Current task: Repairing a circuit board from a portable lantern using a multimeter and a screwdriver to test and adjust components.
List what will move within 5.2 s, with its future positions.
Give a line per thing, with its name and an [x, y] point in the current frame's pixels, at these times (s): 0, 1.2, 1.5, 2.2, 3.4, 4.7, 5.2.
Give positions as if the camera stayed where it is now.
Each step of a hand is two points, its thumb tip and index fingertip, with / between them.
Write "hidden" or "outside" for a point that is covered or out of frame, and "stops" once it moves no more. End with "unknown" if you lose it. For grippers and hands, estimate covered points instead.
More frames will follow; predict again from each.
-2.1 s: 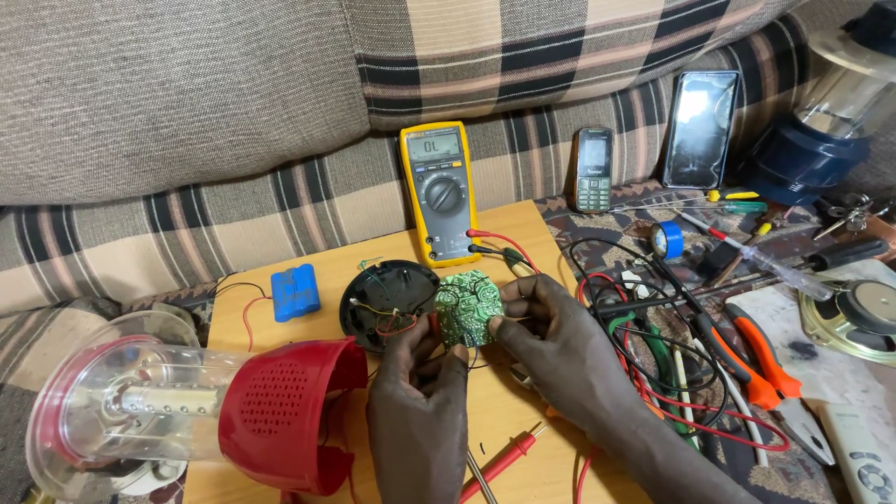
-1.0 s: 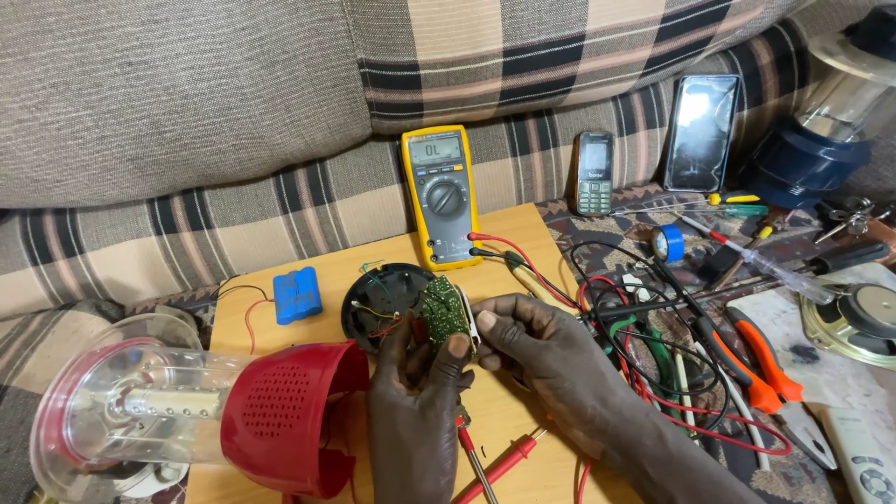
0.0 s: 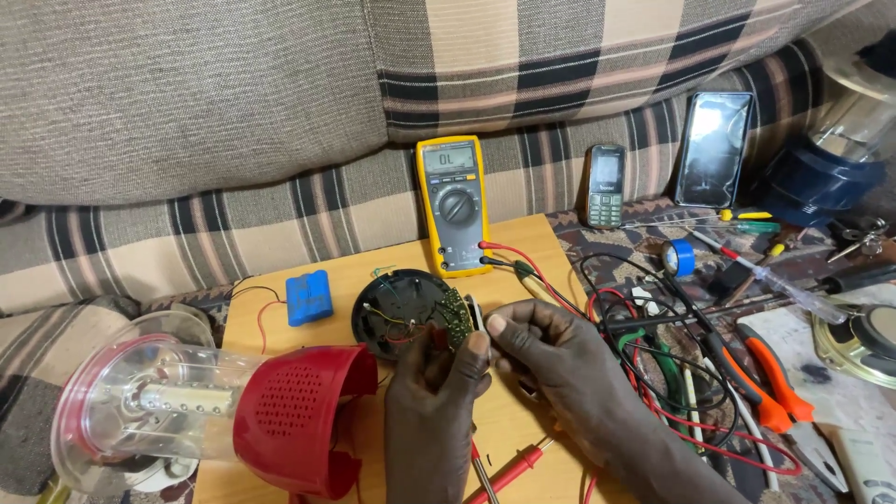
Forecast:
green circuit board: [456, 319] [491, 328] [490, 338] [495, 342] [497, 306] stops
red multimeter probe: [510, 473] [510, 473] [510, 473] [510, 473] [508, 468] [525, 338] [624, 310]
left hand: [479, 333]/[466, 317] [476, 362]/[454, 324] [487, 373]/[459, 345] [462, 367]/[460, 345] [450, 395]/[431, 382] [493, 383]/[494, 374] [439, 433]/[466, 402]
right hand: [494, 322]/[491, 330] [511, 321]/[505, 318] [510, 335]/[510, 321] [528, 320]/[524, 310] [518, 465]/[513, 457] [548, 323]/[522, 308] [622, 272]/[614, 238]

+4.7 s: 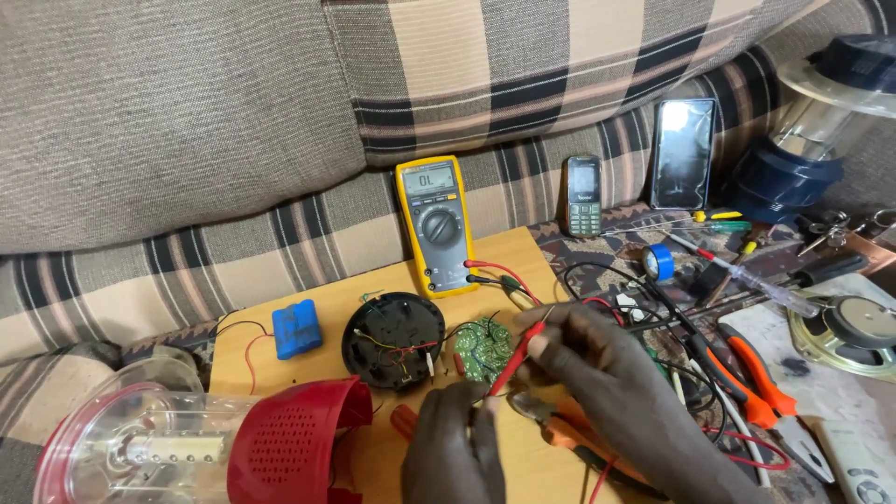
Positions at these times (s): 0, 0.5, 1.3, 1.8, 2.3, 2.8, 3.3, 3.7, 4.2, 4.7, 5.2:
green circuit board: [486, 350] [486, 350] [486, 350] [486, 350] [486, 350] [486, 350] [486, 350] [486, 350] [479, 351] [483, 350] [460, 347]
red multimeter probe: [514, 360] [603, 332] [542, 338] [476, 396] [490, 419] [482, 412] [485, 392] [455, 376] [411, 422] [450, 411] [440, 412]
black multimeter probe: hidden hidden hidden hidden [636, 343] [643, 351] [698, 381] [565, 316] [536, 348] [547, 336] [515, 364]
left hand: [487, 402]/[487, 392] [437, 455]/[461, 421] [465, 429]/[495, 398] [453, 385]/[475, 378] [472, 380]/[465, 373] [467, 373]/[419, 337] [457, 409]/[459, 342] [463, 375]/[435, 362] [439, 379]/[435, 371] [469, 374]/[458, 367] [468, 375]/[444, 349]
right hand: [536, 340]/[509, 326] [603, 288]/[594, 252] [544, 326]/[526, 352] [535, 364]/[501, 356] [619, 323]/[607, 302] [638, 332]/[618, 292] [662, 320]/[633, 316] [542, 305]/[529, 272] [520, 344]/[517, 355] [528, 323]/[515, 302] [482, 364]/[477, 355]

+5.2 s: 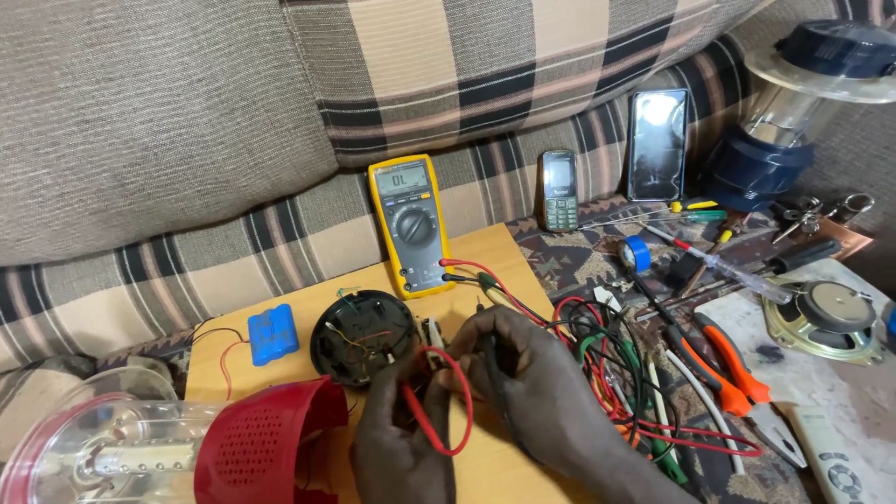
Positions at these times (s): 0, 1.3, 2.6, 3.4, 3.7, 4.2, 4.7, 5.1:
red multimeter probe: [419, 412] [431, 427] [401, 405] [410, 385] [412, 385] [418, 385] stops
black multimeter probe: [491, 361] [493, 358] [515, 335] [518, 332] [511, 338] [519, 331] stops
left hand: [446, 373]/[423, 349] [430, 390]/[426, 376] [432, 373]/[427, 370] [435, 370]/[430, 357] [436, 371]/[430, 359] [443, 373]/[441, 365] stops
right hand: [458, 362]/[452, 354] [455, 349]/[460, 357] [483, 341]/[482, 361] [491, 338]/[483, 351] [484, 346]/[479, 349] [484, 338]/[487, 355] [493, 337]/[491, 350] [489, 337]/[492, 348]

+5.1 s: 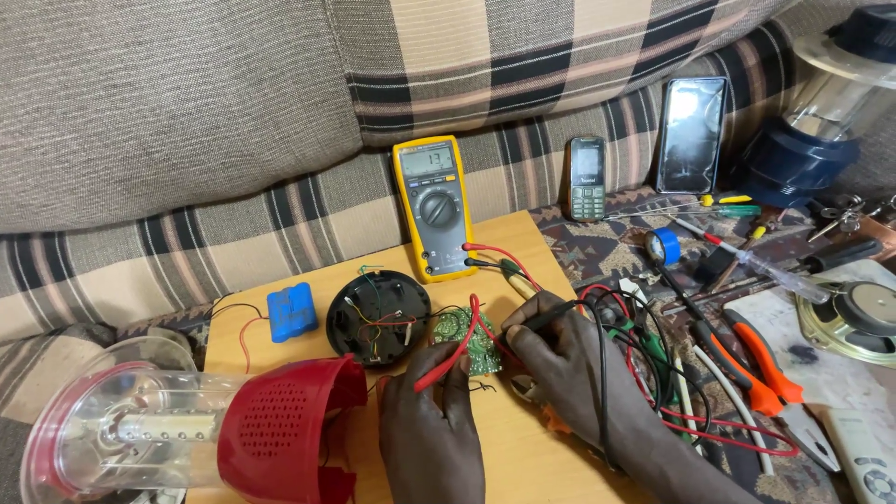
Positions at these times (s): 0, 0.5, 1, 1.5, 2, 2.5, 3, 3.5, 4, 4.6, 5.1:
black multimeter probe: [542, 319] [542, 319] [542, 318] [542, 319] [541, 319] [541, 319] [542, 318] [542, 318] [542, 318] [542, 317] [523, 347]
right hand: [510, 325]/[512, 336] [511, 326]/[515, 340] [511, 326]/[513, 341] [511, 327]/[514, 341] [511, 326]/[512, 339] [511, 326]/[514, 341] [512, 325]/[513, 339] [512, 326]/[514, 341] [511, 325]/[515, 339] [512, 325]/[512, 336] [513, 343]/[499, 325]

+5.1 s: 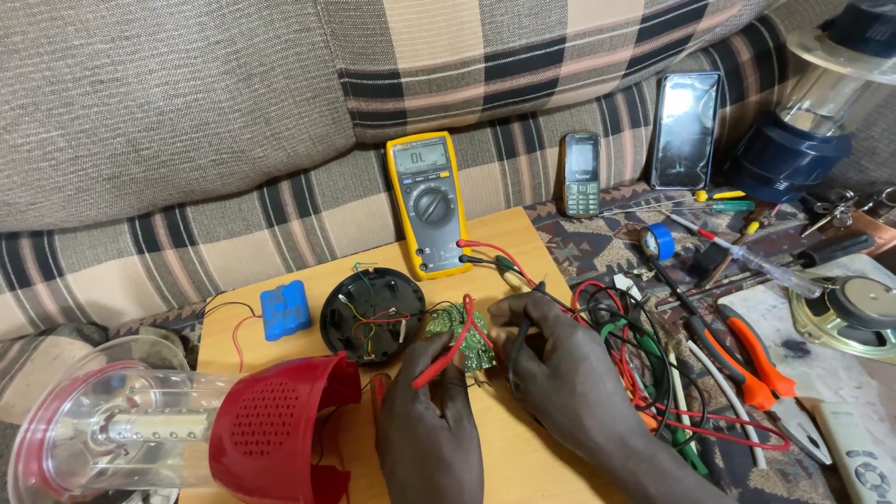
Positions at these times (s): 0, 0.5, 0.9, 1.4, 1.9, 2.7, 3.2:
red multimeter probe: [435, 367] [438, 389] [419, 393] [419, 398] [420, 399] [407, 381] [405, 392]
black multimeter probe: [518, 343] [521, 346] [519, 349] [526, 347] [529, 346] [548, 315] [515, 339]
left hand: [452, 360]/[454, 338] [469, 352]/[460, 347] [455, 345]/[454, 348] [458, 348]/[456, 346] [459, 348]/[458, 346] [443, 343]/[428, 334] [424, 355]/[416, 329]
right hand: [508, 338]/[494, 321] [496, 340]/[483, 323] [482, 328]/[484, 332] [479, 340]/[492, 333] [482, 336]/[500, 332] [514, 309]/[511, 293] [487, 346]/[472, 324]

